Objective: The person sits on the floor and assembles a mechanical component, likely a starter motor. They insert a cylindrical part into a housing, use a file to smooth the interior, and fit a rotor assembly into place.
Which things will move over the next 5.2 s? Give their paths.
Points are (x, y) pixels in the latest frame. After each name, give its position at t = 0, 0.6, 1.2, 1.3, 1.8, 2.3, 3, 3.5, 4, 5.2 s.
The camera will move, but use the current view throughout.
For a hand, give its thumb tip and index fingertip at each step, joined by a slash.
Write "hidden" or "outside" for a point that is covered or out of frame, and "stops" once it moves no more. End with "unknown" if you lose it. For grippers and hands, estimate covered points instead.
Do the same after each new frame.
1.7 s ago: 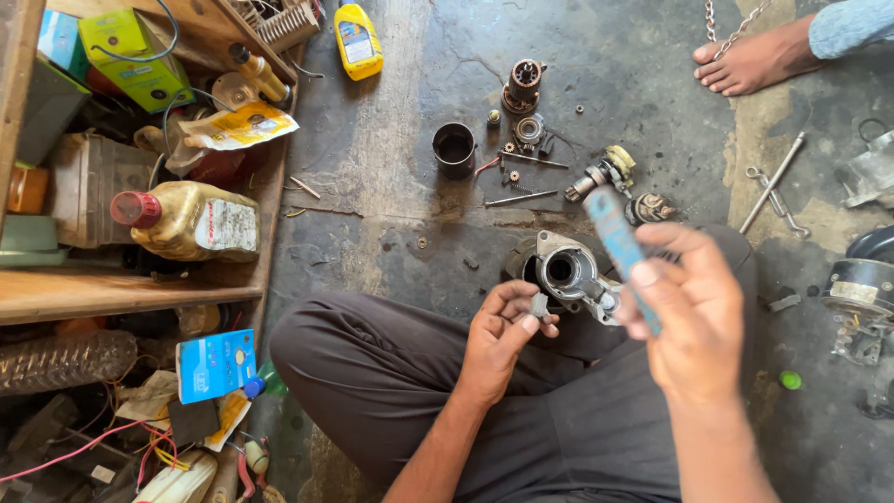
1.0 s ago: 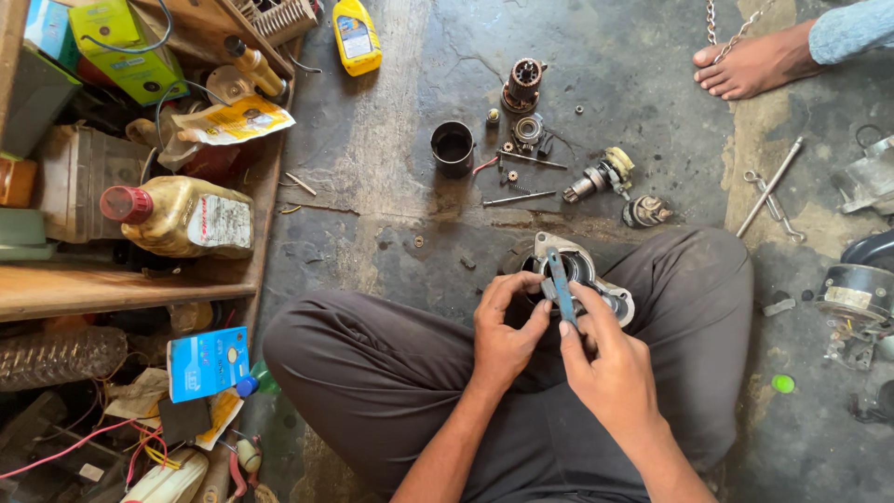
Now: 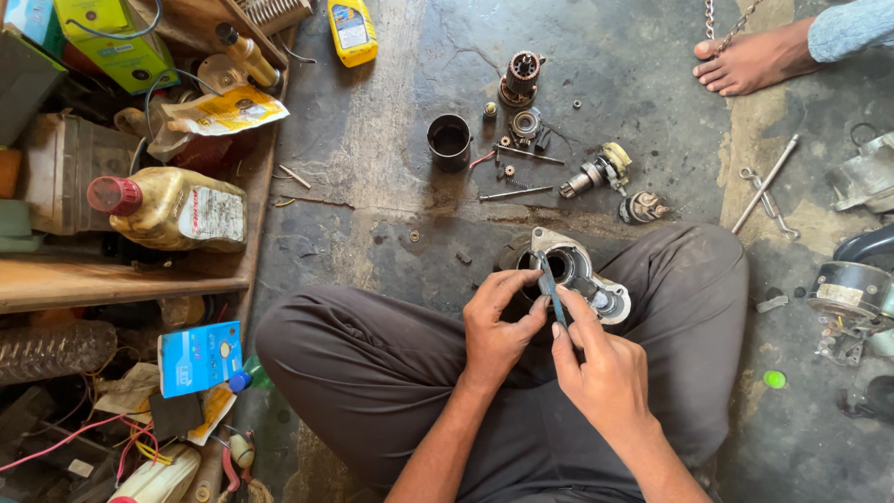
blue hacksaw blade piece: (555, 298) (554, 286) (552, 282) (557, 294) (555, 284) (596, 239) (567, 239) stops
small grey block: (542, 285) (546, 283) (542, 281) (544, 282) (542, 282) (569, 230) (544, 222) (550, 223) (547, 225) hidden
left hand: (543, 301)/(534, 270) (546, 300)/(536, 272) (543, 298)/(534, 269) (543, 297)/(533, 269) (543, 299)/(533, 273) (553, 235)/(560, 207) (526, 220)/(558, 215) (535, 221)/(563, 212) (534, 221)/(556, 215) (540, 233)/(563, 235)
right hand: (557, 329)/(563, 285) (558, 316)/(564, 276) (557, 313)/(563, 274) (560, 326)/(566, 286) (561, 317)/(568, 275) (596, 276)/(617, 224) (566, 275)/(584, 225) (566, 274)/(583, 227) (558, 274)/(577, 229) (572, 274)/(579, 230)

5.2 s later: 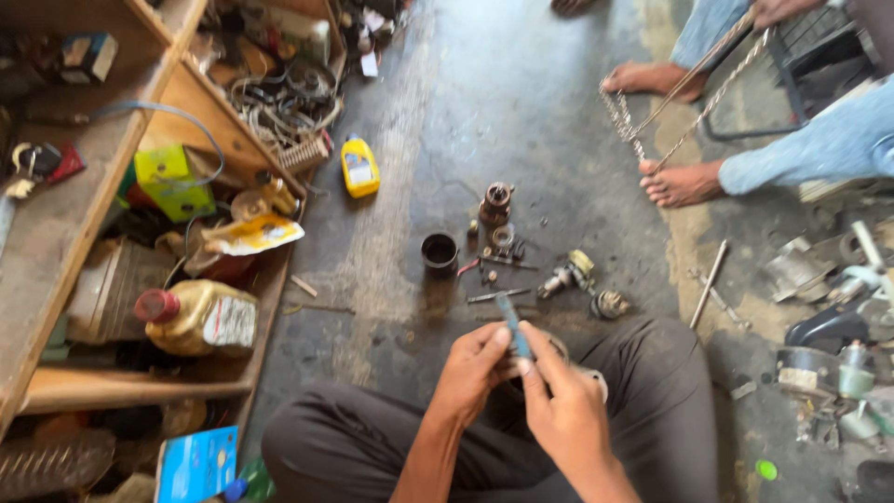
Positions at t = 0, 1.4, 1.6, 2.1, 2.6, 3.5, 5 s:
blue hacksaw blade piece: (518, 335) (528, 327) (528, 324) (523, 335) (530, 345) (507, 356) (533, 350)
left hand: (504, 331)/(524, 331) (512, 322)/(536, 333) (511, 322)/(541, 336) (511, 335)/(526, 350) (511, 329)/(535, 340) (498, 342)/(508, 346) (497, 341)/(504, 327)
right hand: (527, 362)/(528, 324) (529, 356)/(541, 319) (529, 351)/(541, 315) (532, 364)/(533, 325) (535, 380)/(545, 341) (501, 382)/(515, 347) (553, 361)/(550, 340)

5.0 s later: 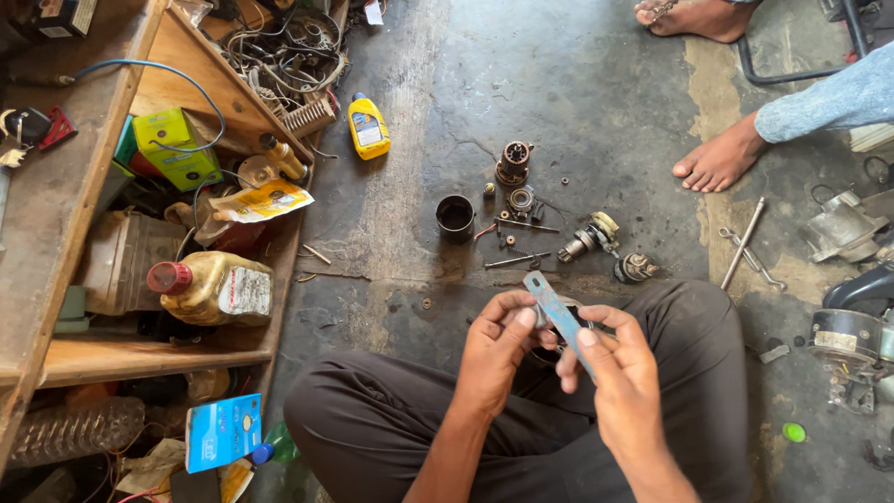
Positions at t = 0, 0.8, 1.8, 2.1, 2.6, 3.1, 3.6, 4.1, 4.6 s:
blue hacksaw blade piece: (564, 323) (581, 299) (544, 327) (555, 322) (546, 322) (543, 322) (545, 310) (556, 327) (547, 329)
left hand: (525, 314)/(533, 299) (539, 321)/(548, 310) (525, 323)/(530, 306) (513, 316)/(535, 299) (521, 316)/(529, 296) (520, 317)/(527, 301) (530, 318)/(536, 304) (538, 319)/(535, 315) (526, 313)/(520, 310)
right hand: (586, 334)/(581, 313) (554, 342)/(562, 313) (550, 358)/(561, 313) (556, 357)/(567, 313) (550, 355)/(560, 309) (549, 356)/(558, 312) (552, 343)/(562, 303) (564, 359)/(573, 317) (550, 359)/(563, 317)

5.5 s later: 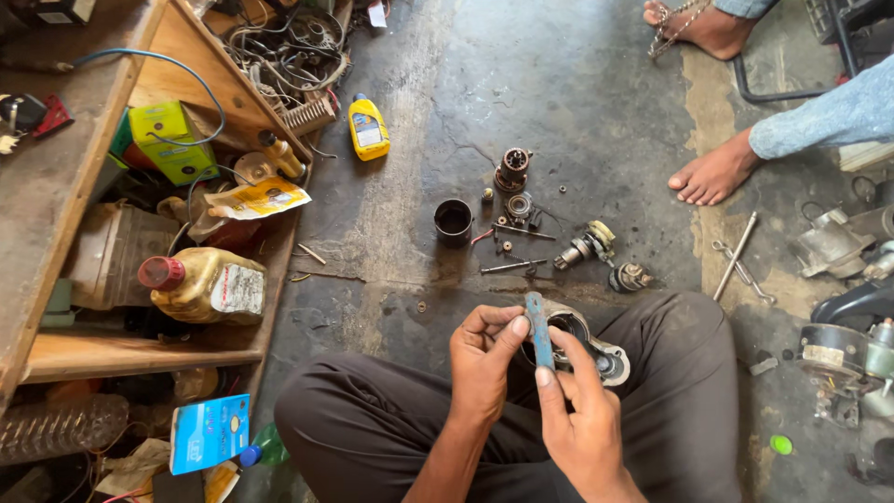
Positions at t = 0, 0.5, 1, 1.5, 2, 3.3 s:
blue hacksaw blade piece: (542, 341) (544, 328) (553, 321) (543, 340) (544, 332) (545, 348)
left hand: (519, 321)/(517, 314) (527, 325)/(520, 321) (539, 335)/(534, 331) (525, 325)/(510, 303) (514, 325)/(523, 316) (521, 332)/(531, 327)
right hand: (543, 370)/(558, 331) (544, 360)/(555, 318) (558, 351)/(564, 313) (543, 374)/(559, 330) (552, 361)/(555, 319) (552, 379)/(554, 336)

